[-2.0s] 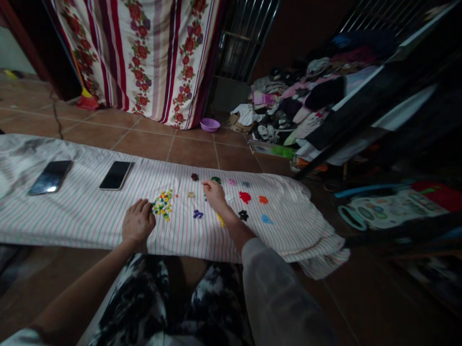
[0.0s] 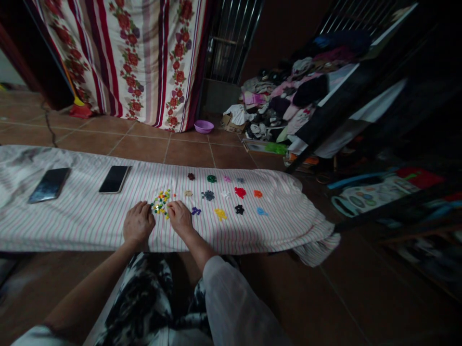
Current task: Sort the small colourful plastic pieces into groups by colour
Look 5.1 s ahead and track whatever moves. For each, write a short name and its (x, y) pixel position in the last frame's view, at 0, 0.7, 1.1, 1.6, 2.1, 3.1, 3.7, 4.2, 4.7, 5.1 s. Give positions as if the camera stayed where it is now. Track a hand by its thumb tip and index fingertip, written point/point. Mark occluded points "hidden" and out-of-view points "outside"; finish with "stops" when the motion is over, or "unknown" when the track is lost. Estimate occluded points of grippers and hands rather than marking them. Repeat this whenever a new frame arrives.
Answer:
left hand: (149, 212)/(151, 206) (150, 213)/(152, 206) (150, 212)/(151, 206) (161, 215)/(156, 202) (164, 213)/(155, 199) (165, 215)/(156, 200) (165, 216)/(156, 200) (161, 212)/(157, 200) (155, 209)/(156, 200) (165, 215)/(155, 198)
right hand: (170, 208)/(167, 208) (172, 207)/(169, 206) (173, 207)/(170, 205) (169, 208)/(167, 206) (169, 208)/(167, 207) (173, 207)/(170, 205) (173, 207)/(170, 205) (178, 205)/(175, 203) stops

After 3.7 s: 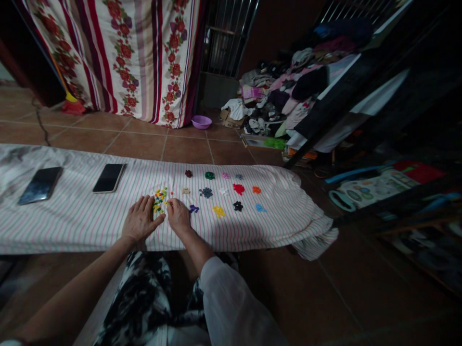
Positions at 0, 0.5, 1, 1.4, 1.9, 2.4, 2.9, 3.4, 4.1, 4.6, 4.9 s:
left hand: (162, 215)/(153, 198) (158, 210)/(153, 199) (151, 208)/(152, 199) (162, 214)/(152, 196) (173, 200)/(175, 193) (162, 195)/(163, 196) (159, 202)/(161, 200) (157, 202)/(159, 199) (158, 209)/(152, 194) stops
right hand: (169, 206)/(167, 203) (175, 203)/(172, 201) (176, 204)/(172, 201) (177, 203)/(174, 200) (179, 201)/(176, 200) (178, 203)/(175, 201) (177, 203)/(174, 201) (173, 205)/(170, 204) (169, 206)/(166, 203) (168, 211)/(165, 209) (167, 212)/(163, 210)

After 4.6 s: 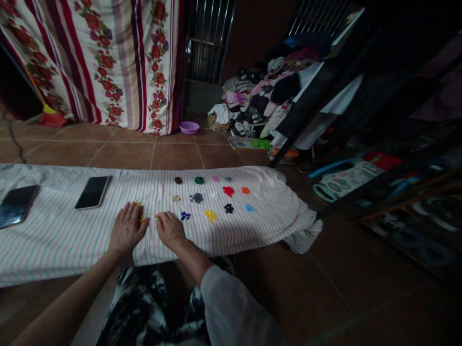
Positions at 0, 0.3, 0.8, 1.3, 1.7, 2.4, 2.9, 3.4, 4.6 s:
left hand: (147, 221)/(144, 208) (147, 221)/(143, 207) (146, 219)/(142, 207) (144, 219)/(140, 205) (143, 219)/(139, 205) (130, 216)/(130, 202) (129, 214)/(135, 205) stops
right hand: (158, 220)/(155, 219) (157, 222)/(153, 220) (155, 224)/(152, 222) (167, 213)/(163, 213) (166, 216)/(162, 216) (159, 219)/(155, 217) (140, 214)/(142, 212) (139, 213)/(139, 212) (170, 215)/(165, 215)

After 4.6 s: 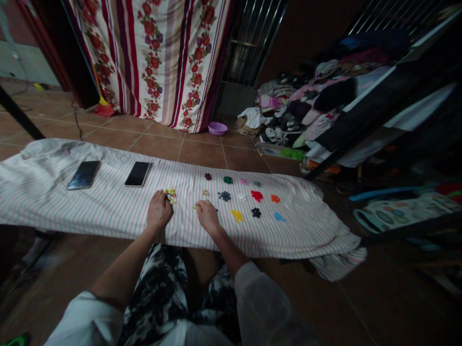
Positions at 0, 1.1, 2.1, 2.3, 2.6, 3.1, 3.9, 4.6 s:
left hand: (167, 202)/(169, 193) (168, 202)/(171, 196) (168, 202)/(170, 195) (168, 202)/(169, 196) (168, 202)/(169, 196) (168, 203)/(169, 196) (166, 199)/(168, 197) (169, 213)/(158, 200)
right hand: (200, 208)/(195, 206) (200, 214)/(194, 204) (201, 213)/(194, 204) (199, 215)/(194, 205) (198, 215)/(193, 204) (199, 221)/(194, 209) (204, 226)/(199, 217) (204, 227)/(198, 220)

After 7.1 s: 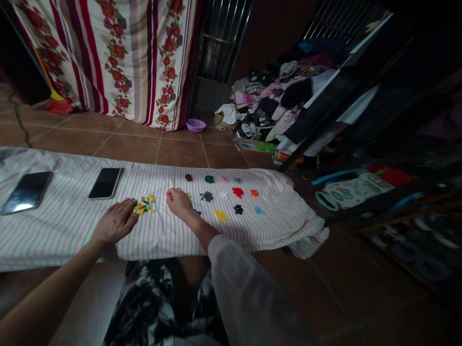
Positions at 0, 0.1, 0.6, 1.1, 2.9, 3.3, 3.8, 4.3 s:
small orange plastic piece: (167, 193) (183, 190) (225, 191) (258, 195) hidden hidden hidden hidden
right hand: (170, 197)/(167, 195) (185, 194)/(182, 192) (226, 193)/(223, 191) (263, 198)/(259, 196) (252, 193)/(249, 190) (207, 199)/(201, 198) (182, 212)/(177, 214) (181, 219)/(177, 215)

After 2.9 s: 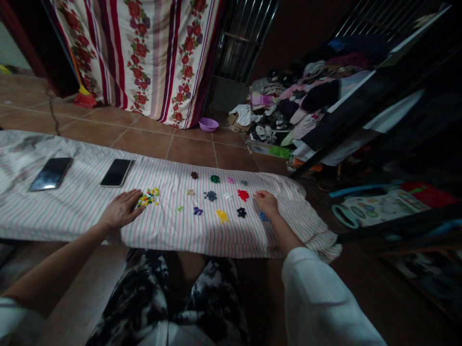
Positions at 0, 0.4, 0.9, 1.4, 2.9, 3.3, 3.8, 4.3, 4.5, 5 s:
small light green plastic piece: (180, 208) (180, 208) (180, 208) (179, 208) (177, 207) (179, 202) (183, 179) (182, 173) stops
right hand: (258, 197)/(255, 194) (210, 198)/(204, 196) (184, 208)/(179, 209) (182, 214)/(179, 210) (180, 214)/(176, 207) (183, 207)/(178, 203) (187, 182)/(182, 180) (186, 174)/(182, 174) (186, 174)/(181, 175) (178, 186)/(174, 187)

